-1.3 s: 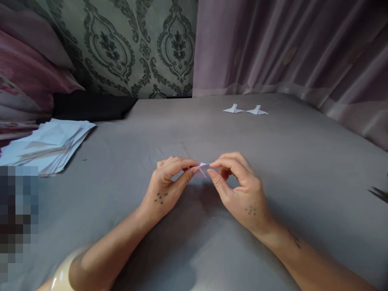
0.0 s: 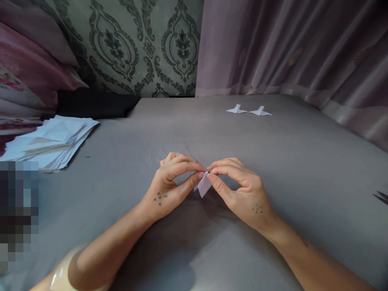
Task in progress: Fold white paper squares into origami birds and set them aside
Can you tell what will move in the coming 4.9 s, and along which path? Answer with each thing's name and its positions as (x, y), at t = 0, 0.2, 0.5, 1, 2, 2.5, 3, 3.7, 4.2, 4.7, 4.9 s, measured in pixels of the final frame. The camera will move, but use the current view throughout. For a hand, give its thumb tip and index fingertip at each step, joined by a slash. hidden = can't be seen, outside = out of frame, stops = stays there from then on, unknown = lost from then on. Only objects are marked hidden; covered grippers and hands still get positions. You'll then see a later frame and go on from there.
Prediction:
white folded origami paper: (204, 183) (202, 184) (201, 184) (204, 184) (204, 186) (206, 181) (206, 178) (207, 174) (204, 177) (205, 179) (206, 181)
left hand: (203, 174)/(207, 174) (202, 174)/(203, 176) (202, 173)/(203, 178) (206, 179)/(208, 178) (202, 174)/(203, 174) (203, 175)/(205, 170) (200, 172)/(202, 169) (205, 178)/(196, 159) (202, 172)/(198, 177) (204, 174)/(193, 162) (205, 175)/(202, 167)
right hand: (211, 176)/(209, 179) (211, 177)/(206, 182) (211, 178)/(207, 183) (214, 177)/(210, 184) (212, 178)/(214, 181) (214, 179)/(221, 162) (211, 177)/(208, 173) (214, 170)/(211, 170) (213, 173)/(211, 170) (212, 173)/(207, 171) (212, 172)/(208, 173)

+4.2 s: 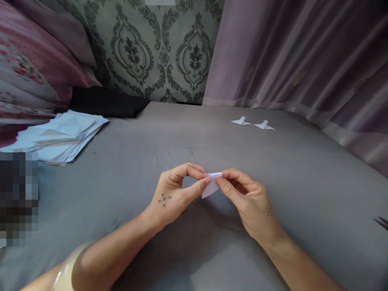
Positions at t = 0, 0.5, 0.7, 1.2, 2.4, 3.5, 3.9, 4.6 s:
white folded origami paper: (211, 184) (211, 187) (212, 188) (213, 183) (211, 180) (208, 166) (213, 172) (206, 173)
left hand: (210, 180)/(205, 184) (211, 182)/(202, 169) (212, 183)/(209, 174) (210, 185)/(214, 184) (210, 176)/(208, 177) (208, 174)/(206, 175) (209, 177)/(208, 175) (207, 169)/(206, 174)
right hand: (219, 181)/(217, 178) (219, 181)/(214, 178) (219, 180)/(215, 181) (218, 182)/(215, 178) (217, 180)/(213, 180) (210, 169)/(208, 170) (216, 174)/(213, 177) (220, 161)/(211, 168)

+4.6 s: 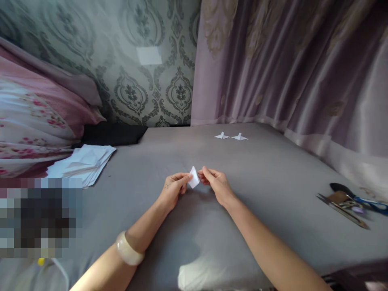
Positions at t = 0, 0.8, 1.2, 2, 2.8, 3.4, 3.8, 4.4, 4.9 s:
white folded origami paper: (194, 178) (198, 181) (196, 182) (195, 180) (197, 167) (196, 175) stops
left hand: (194, 175)/(195, 178) (199, 181)/(200, 179) (196, 181)/(196, 181) (194, 181)/(191, 183) (193, 168)/(197, 167) (190, 173)/(198, 172) (191, 174)/(195, 173) (191, 175)/(195, 172) (192, 170)/(195, 172)
right hand: (202, 168)/(197, 174) (199, 175)/(198, 177) (197, 174)/(196, 177) (197, 179)/(196, 176) (203, 170)/(196, 170) (204, 176)/(195, 174) (203, 174)/(198, 172) (200, 176)/(199, 173) (201, 173)/(200, 173)

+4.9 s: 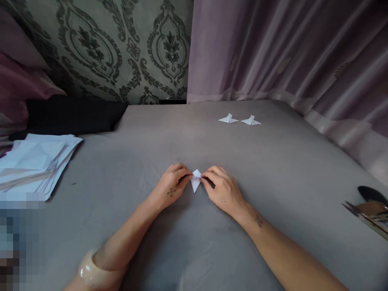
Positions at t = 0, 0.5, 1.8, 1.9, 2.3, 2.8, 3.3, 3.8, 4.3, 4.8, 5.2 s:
left hand: (191, 176)/(194, 177) (186, 180)/(192, 176) (190, 173)/(192, 175) (190, 173)/(191, 175) (191, 173)/(191, 175) (191, 173)/(191, 174) (192, 183)/(196, 182) (186, 186)/(192, 181) (182, 175)/(188, 174) (191, 178)/(190, 176) (189, 181)/(192, 177)
right hand: (203, 179)/(201, 178) (203, 177)/(201, 178) (203, 175)/(202, 178) (202, 175)/(202, 178) (202, 175)/(202, 178) (202, 175)/(203, 177) (207, 182)/(196, 182) (206, 186)/(198, 179) (210, 184)/(199, 181) (215, 179)/(204, 172) (209, 185)/(198, 181)

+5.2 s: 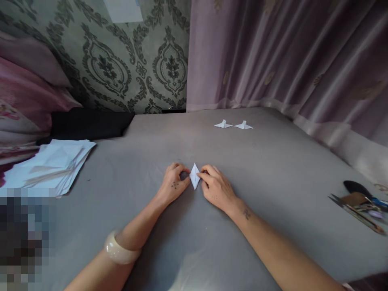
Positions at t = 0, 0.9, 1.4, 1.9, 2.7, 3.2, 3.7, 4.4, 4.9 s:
left hand: (188, 177)/(191, 173) (191, 175)/(192, 174) (191, 176)/(193, 171) (189, 175)/(192, 175) (189, 173)/(192, 175) (189, 173)/(189, 172) (189, 173)/(190, 173) (190, 184)/(193, 180) (190, 183)/(193, 183)
right hand: (205, 180)/(195, 176) (202, 175)/(198, 169) (199, 176)/(198, 169) (199, 174)/(198, 176) (199, 173)/(199, 176) (198, 173)/(200, 176) (203, 177)/(196, 178) (203, 183)/(195, 177) (208, 184)/(201, 183)

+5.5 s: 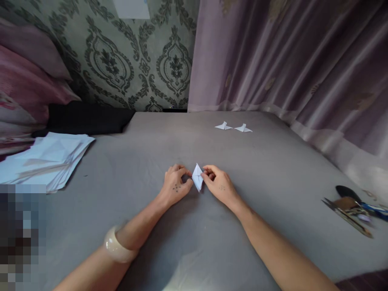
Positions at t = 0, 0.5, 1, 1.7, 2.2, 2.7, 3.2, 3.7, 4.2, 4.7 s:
white folded origami paper: (198, 177) (198, 178) (200, 167) (199, 177) (196, 179) stops
left hand: (189, 179)/(193, 178) (195, 177)/(199, 175) (199, 174)/(199, 168) (195, 179)/(197, 179) (193, 185)/(195, 180) (194, 182)/(194, 181) (191, 179)/(192, 182) (188, 164)/(191, 178) (183, 179)/(190, 180) (188, 179)/(191, 179)
right hand: (204, 175)/(202, 169) (202, 176)/(198, 171) (202, 173)/(201, 171) (208, 177)/(200, 177) (206, 182)/(198, 178) stops

